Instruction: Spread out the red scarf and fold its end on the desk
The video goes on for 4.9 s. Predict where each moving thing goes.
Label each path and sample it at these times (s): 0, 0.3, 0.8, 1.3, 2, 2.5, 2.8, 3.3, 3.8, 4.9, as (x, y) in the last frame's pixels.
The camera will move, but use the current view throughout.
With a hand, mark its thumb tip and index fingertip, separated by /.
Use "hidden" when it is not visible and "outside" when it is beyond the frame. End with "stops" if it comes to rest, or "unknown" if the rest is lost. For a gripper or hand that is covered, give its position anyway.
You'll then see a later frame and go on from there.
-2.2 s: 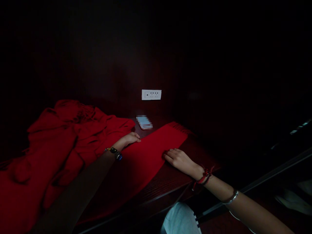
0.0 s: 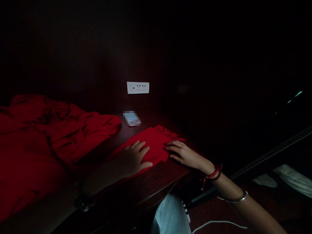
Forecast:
red fringed scarf: (149, 143) (142, 147) (142, 137) (141, 134) (140, 138) (135, 139) (134, 139) (134, 145) (137, 138) (135, 137)
left hand: (151, 166)/(150, 149) (148, 178)/(147, 159) (131, 147)/(138, 142) (128, 142)/(132, 141) (130, 155)/(136, 155) (157, 154)/(153, 144) (151, 151)/(152, 146) (153, 149)/(156, 150) (144, 151)/(147, 149) (134, 150)/(134, 149)
right hand: (171, 155)/(164, 149) (170, 153)/(163, 150) (160, 143)/(155, 140) (160, 142)/(157, 139) (161, 144)/(158, 143) (162, 141)/(159, 141) (163, 146)/(161, 146) (164, 146)/(162, 146) (165, 147)/(161, 146) (143, 150)/(143, 148)

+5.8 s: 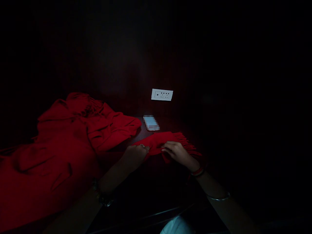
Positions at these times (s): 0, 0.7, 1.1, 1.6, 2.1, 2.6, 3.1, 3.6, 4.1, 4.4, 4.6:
right hand: (162, 150)/(160, 151) (164, 149)/(162, 150) (163, 149)/(160, 150) (164, 153)/(163, 152) (167, 142)/(165, 144) (166, 144)/(165, 146) (161, 151)/(159, 147) (162, 148)/(161, 151) (168, 157)/(165, 158) (167, 156)/(165, 156) (167, 152)/(164, 152)

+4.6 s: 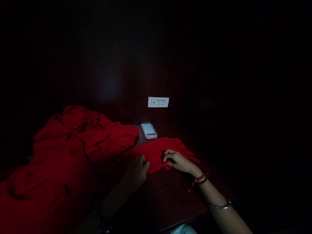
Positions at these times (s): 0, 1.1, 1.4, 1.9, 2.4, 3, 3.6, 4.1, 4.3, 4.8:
left hand: (143, 172)/(147, 166) (138, 169)/(146, 156) (138, 166)/(147, 158) (144, 164)/(144, 157) (142, 161)/(142, 159) (144, 163)/(143, 165) (143, 163)/(143, 162) (143, 162)/(143, 165) (144, 163)/(143, 164) (149, 158)/(151, 154)
right hand: (166, 163)/(163, 163) (167, 158)/(165, 157) (166, 156)/(166, 157) (166, 158)/(165, 157) (169, 158)/(168, 158) (169, 160)/(168, 160) (169, 158)/(168, 157) (167, 159)/(166, 161) (163, 164)/(160, 162) (163, 171)/(162, 173)

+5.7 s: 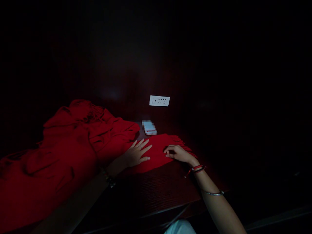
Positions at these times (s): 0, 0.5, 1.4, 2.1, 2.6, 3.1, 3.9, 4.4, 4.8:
red fringed scarf: (154, 151) (153, 152) (151, 149) (152, 148) (151, 147) (149, 151) (146, 147) (149, 149) (150, 147)
left hand: (148, 160)/(151, 148) (146, 161)/(148, 150) (136, 167)/(149, 162) (142, 159)/(146, 156) (143, 158)/(143, 158) (142, 170)/(145, 159) (137, 170)/(149, 164) (137, 172)/(148, 163) (143, 161)/(145, 159)
right hand: (166, 156)/(164, 154) (166, 154)/(163, 152) (163, 167)/(158, 157) (161, 157)/(161, 157) (159, 159)/(157, 155) (159, 160)/(157, 160) (157, 160)/(156, 160) (161, 159)/(157, 157) (162, 154)/(159, 152)

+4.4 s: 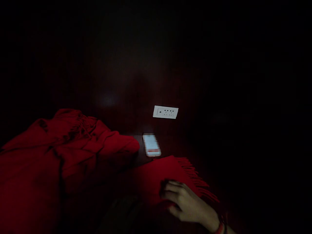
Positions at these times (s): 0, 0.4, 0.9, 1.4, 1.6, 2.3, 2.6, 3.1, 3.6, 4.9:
red fringed scarf: (149, 182) (151, 182) (150, 179) (149, 181) (149, 181) (148, 185) (147, 184) (147, 187) (142, 189) (138, 194)
left hand: (129, 226)/(147, 209) (138, 207)/(143, 200) (137, 204)/(141, 195) (135, 201)/(139, 193) (131, 198)/(137, 190) (128, 196)/(130, 193) (123, 196)/(131, 192) (127, 206)/(132, 198) (129, 206)/(127, 203) (126, 213)/(130, 209)
right hand: (166, 205)/(160, 200) (167, 195)/(164, 190) (165, 194)/(164, 191) (162, 193)/(162, 187) (165, 191)/(163, 186) (168, 188)/(165, 186) (162, 199)/(159, 186) (162, 194)/(159, 192) (149, 203)/(148, 200) (145, 207)/(144, 202)

